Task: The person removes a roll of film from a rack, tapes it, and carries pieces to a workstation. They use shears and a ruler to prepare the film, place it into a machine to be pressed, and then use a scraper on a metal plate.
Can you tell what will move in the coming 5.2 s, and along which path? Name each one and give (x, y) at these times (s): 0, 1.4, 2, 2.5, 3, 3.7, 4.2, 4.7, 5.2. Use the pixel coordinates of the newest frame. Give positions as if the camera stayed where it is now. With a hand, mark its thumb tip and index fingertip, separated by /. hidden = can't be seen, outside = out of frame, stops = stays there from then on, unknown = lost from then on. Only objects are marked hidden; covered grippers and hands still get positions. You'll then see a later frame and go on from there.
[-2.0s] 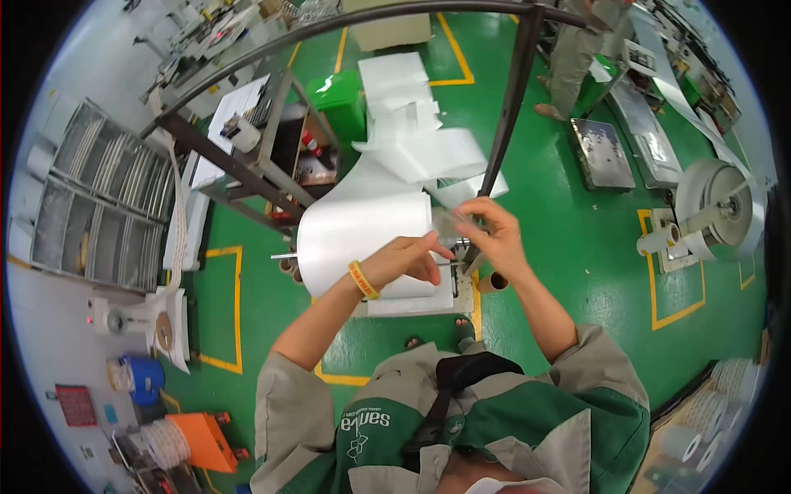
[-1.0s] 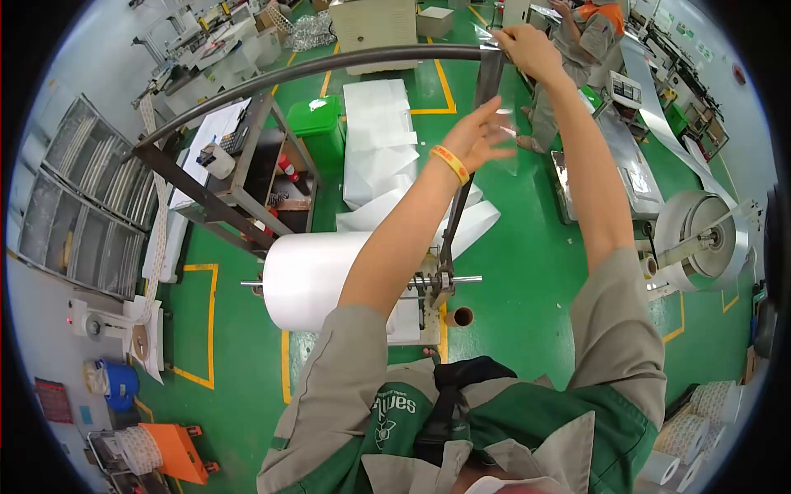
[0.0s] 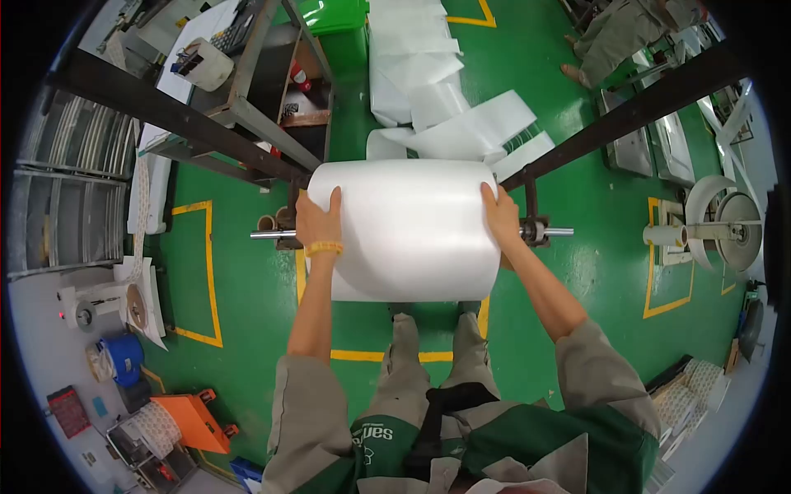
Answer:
left hand: (339, 189)/(308, 191) (321, 262)/(306, 247) (329, 266)/(300, 241) (330, 265)/(298, 238) (322, 250)/(303, 234) (323, 200)/(315, 196) (325, 274)/(313, 262) (331, 187)/(315, 184) (338, 227)/(306, 217)
right hand: (486, 185)/(490, 186) (486, 245)/(499, 220) (483, 210)/(495, 189) (474, 226)/(494, 198) (481, 234)/(497, 208) (375, 338)/(359, 327) (459, 211)/(483, 183) (477, 181)/(474, 171) (486, 221)/(481, 202)

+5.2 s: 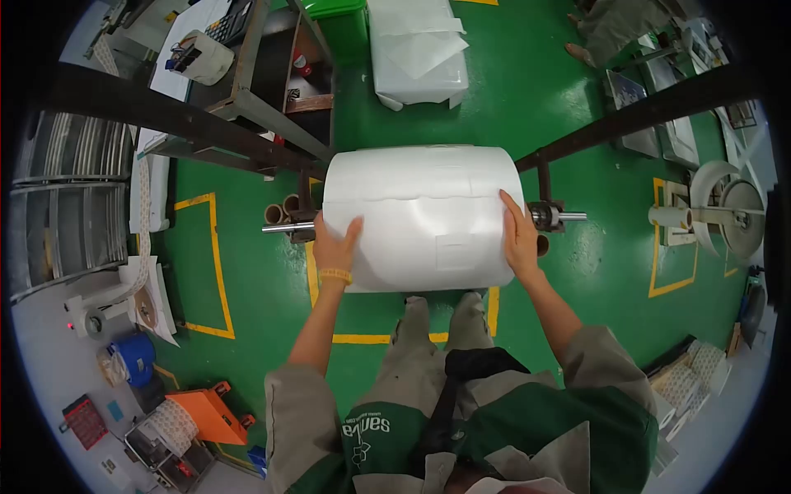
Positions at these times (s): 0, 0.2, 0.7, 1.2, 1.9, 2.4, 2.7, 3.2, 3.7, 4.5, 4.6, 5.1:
large white film roll: (423, 220) (420, 212) (414, 203) (412, 208) (419, 210) (429, 211) stops
strip of clear tape: hidden hidden hidden hidden hidden hidden (594, 202) (408, 237) (410, 227) (416, 230) (418, 224) (408, 216)
left hand: (360, 221)/(324, 211) (357, 222)/(322, 219) (357, 216)/(323, 221) (355, 219)/(324, 222) (392, 197)/(331, 164) unknown

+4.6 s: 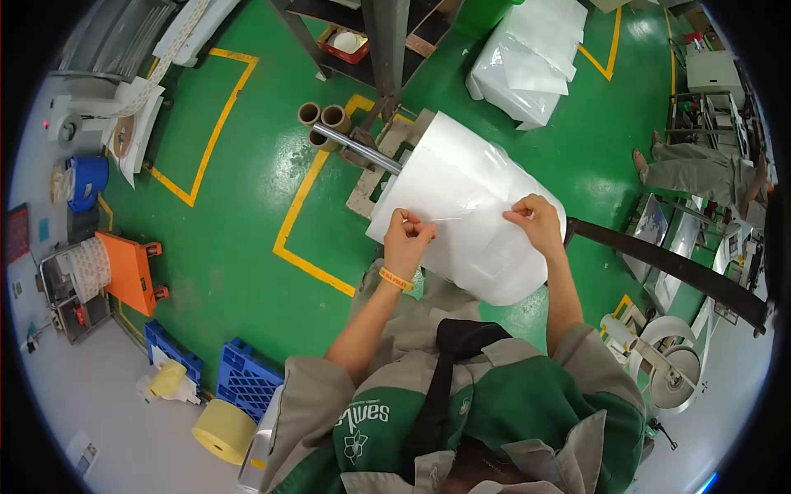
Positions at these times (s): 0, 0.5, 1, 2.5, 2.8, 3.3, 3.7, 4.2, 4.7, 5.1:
strip of clear tape: (467, 217) (462, 203) (469, 203) (463, 189) (467, 189) hidden hidden hidden hidden hidden
left hand: (434, 225)/(418, 223) (433, 236)/(417, 234) (431, 239)/(415, 237) (435, 234)/(416, 236) (439, 232)/(412, 232) (438, 239)/(411, 234) (510, 204)/(492, 170) (588, 192)/(582, 167) (571, 246)/(550, 248) (584, 237)/(574, 248)
right hand: (508, 216)/(516, 214) (494, 168)/(499, 164) (519, 155)/(524, 152) (493, 136)/(495, 135) (499, 142)/(500, 140) (526, 92)/(536, 72) (535, 226)/(550, 199) (611, 376)/(610, 372) (672, 281)/(669, 275) (684, 209)/(681, 206)

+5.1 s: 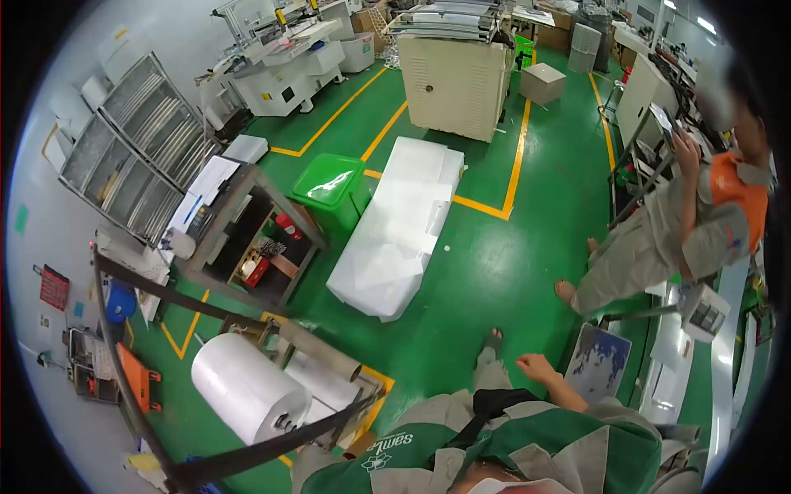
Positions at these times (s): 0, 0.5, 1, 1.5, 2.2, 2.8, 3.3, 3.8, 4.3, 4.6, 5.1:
rectangular white film sheet: (405, 232) (405, 232) (405, 232) (428, 202) (480, 205) (533, 77) (565, 40) (562, 17) (562, 7) (538, 21) (540, 20)
rectangular white film sheet: (386, 263) (386, 263) (386, 263) (429, 196) (467, 182) (528, 92) (553, 47) (544, 20) (531, 27) (543, 20) (543, 20)
left hand: (286, 415)/(279, 422) (423, 299)/(423, 304) (428, 248)/(431, 261) (435, 191)/(435, 191) (483, 189)/(467, 186) (496, 125)/(488, 128) (542, 50)/(541, 56) (548, 10)/(547, 9) (526, 12)/(520, 14) (537, 2)/(534, 5) (556, 12)/(550, 3)
right hand: (519, 362)/(519, 359) (521, 197)/(522, 200) (464, 189)/(466, 190) (437, 182)/(438, 184) (475, 174)/(471, 178) (539, 87)/(539, 87) (570, 42)/(568, 39) (566, 18)/(564, 19) (563, 6)/(560, 5) (556, 9)/(552, 7) (553, 6)/(551, 5)

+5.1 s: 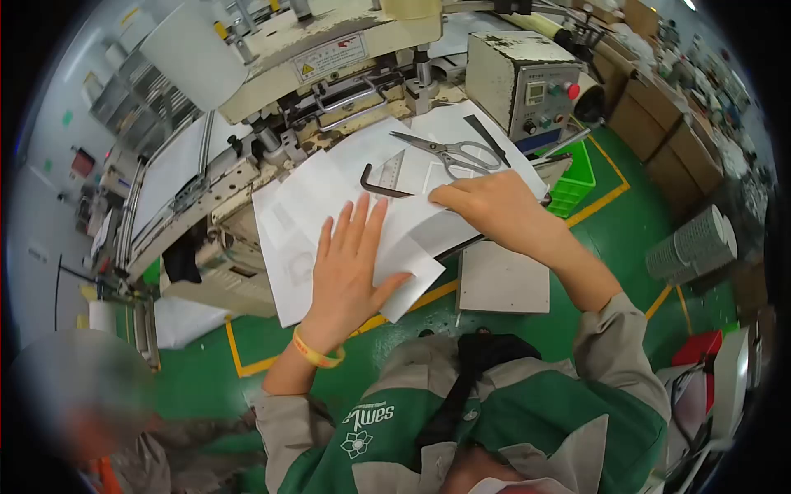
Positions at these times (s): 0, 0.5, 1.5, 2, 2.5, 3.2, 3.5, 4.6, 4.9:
rectangular white film sheet: (414, 220) (452, 214) (376, 198) hidden hidden (351, 117) (352, 113) (358, 119) (343, 109)
left hand: (401, 273)/(381, 203) (400, 281)/(385, 256) (340, 211)/(333, 197) unknown
right hand: (469, 208)/(450, 199) (494, 120)/(489, 117) (420, 98)/(423, 92) unknown

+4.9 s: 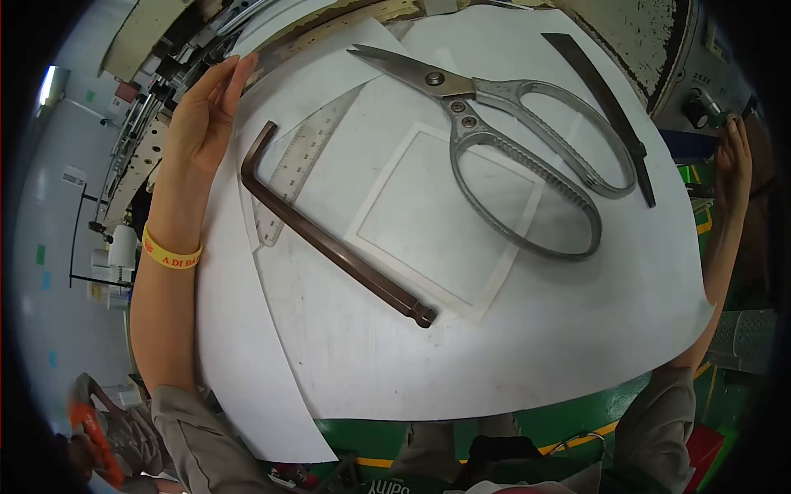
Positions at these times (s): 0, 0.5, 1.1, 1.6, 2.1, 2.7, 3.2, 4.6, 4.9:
rectangular white film sheet: (278, 21) (302, 16) hidden hidden hidden hidden hidden (256, 103) (254, 37)
left hand: (225, 63)/(237, 62) (245, 47)/(258, 46) (250, 23)/(254, 25) outside (286, 63)/(290, 41) (271, 81)/(266, 60) (303, 6)/(306, 14) (160, 185)/(185, 185) (206, 77)/(228, 80)
right hand: (733, 127)/(726, 108) (743, 152)/(734, 132) (737, 150)/(732, 129) stops

